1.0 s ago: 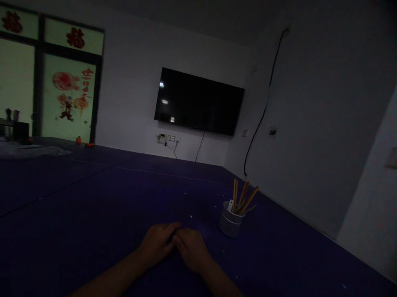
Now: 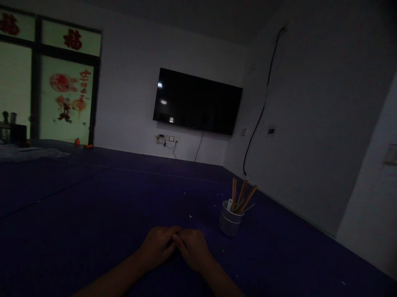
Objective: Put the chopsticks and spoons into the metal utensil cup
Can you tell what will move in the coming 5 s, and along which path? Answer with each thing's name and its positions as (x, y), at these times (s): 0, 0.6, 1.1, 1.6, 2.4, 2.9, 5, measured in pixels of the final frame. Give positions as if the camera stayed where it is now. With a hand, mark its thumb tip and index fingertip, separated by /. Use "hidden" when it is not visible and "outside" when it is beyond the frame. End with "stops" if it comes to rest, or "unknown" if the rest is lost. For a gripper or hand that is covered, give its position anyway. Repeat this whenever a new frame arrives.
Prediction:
right hand: (173, 236)/(174, 247) (174, 234)/(175, 244) (173, 236)/(175, 245) (174, 235)/(176, 245) (174, 236)/(175, 245) (174, 237)/(173, 242) (217, 207)/(242, 207)

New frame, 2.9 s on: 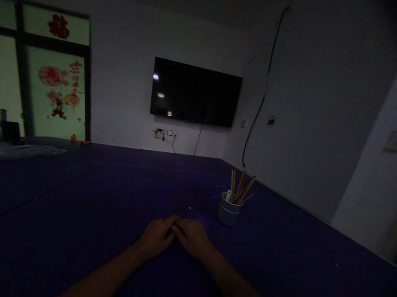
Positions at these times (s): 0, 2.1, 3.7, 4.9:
metal utensil cup: (230, 210) (226, 207) hidden (131, 200)
bunch of wooden chopsticks: (239, 190) (235, 188) hidden (127, 175)
bunch of metal spoons: (229, 196) hidden hidden (135, 182)
right hand: (174, 228)/(173, 232) (217, 199)/(241, 197) (185, 213)/(186, 199) (180, 217)/(176, 224)

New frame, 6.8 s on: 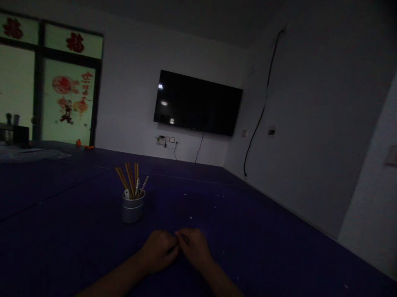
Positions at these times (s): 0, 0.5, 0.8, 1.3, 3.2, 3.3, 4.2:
left hand: (176, 248)/(173, 253) (176, 248)/(174, 254) (176, 250)/(175, 256) (176, 249)/(174, 255) (134, 183)/(117, 174) (133, 179)/(118, 172) unknown
right hand: (177, 232)/(179, 245) (177, 234)/(178, 246) (177, 236)/(178, 247) (177, 235)/(177, 247) (179, 230)/(181, 245) (180, 230)/(181, 245) (180, 222)/(181, 237)

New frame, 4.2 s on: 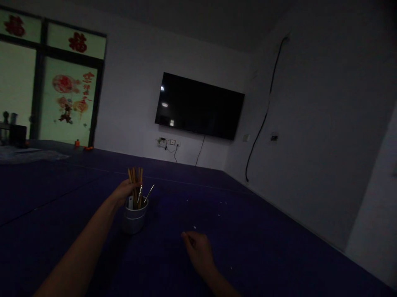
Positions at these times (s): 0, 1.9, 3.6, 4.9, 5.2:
right hand: (183, 232)/(183, 248) (171, 236)/(171, 250) (168, 241)/(169, 252) (166, 245)/(167, 253) (167, 245)/(168, 254)

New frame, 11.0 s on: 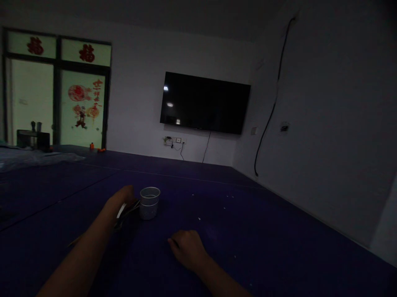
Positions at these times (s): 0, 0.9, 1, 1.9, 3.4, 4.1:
bunch of wooden chopsticks: (77, 240) (77, 240) (77, 240) (77, 240) (77, 240) (92, 230)
bunch of metal spoons: (122, 213) (114, 222) (114, 222) (114, 222) (114, 222) (124, 209)
left hand: (133, 197)/(135, 195) (186, 223)/(183, 240) (187, 226)/(185, 242) (191, 231)/(188, 246) (146, 215)/(141, 210) (130, 213)/(121, 213)
right hand: (170, 241)/(173, 246) (183, 238)/(181, 240) (185, 240)/(182, 242) (190, 242)/(187, 245) (183, 234)/(186, 246) (184, 235)/(186, 245)

